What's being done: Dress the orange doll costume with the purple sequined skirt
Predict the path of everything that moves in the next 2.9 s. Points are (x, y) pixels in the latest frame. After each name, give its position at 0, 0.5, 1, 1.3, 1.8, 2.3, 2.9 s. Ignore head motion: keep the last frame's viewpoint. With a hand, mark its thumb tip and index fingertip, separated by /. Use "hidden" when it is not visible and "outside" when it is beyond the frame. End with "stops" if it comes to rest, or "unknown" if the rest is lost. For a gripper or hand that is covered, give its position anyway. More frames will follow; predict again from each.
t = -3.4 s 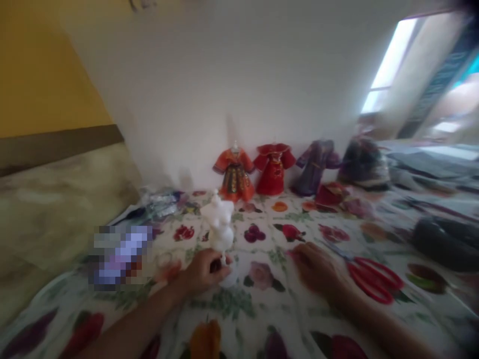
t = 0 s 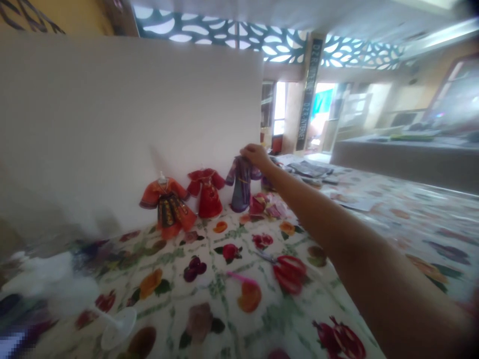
purple doll costume on a stand: (242, 183) (239, 220) (230, 280) (229, 285) (223, 297) (223, 292) (226, 299)
right hand: (242, 151)/(243, 156) (237, 164)/(235, 170) (232, 208)/(222, 210) (218, 234)/(218, 235) (207, 246)/(211, 245) (211, 250)/(218, 252) (218, 253)/(225, 258)

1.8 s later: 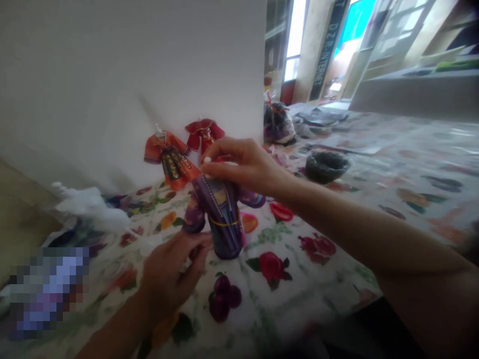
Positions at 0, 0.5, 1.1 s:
left hand: (203, 249)/(210, 241) (205, 219)/(207, 210) (214, 211)/(209, 204)
right hand: (203, 168)/(207, 170) (206, 170)/(214, 174) (212, 170)/(220, 177)

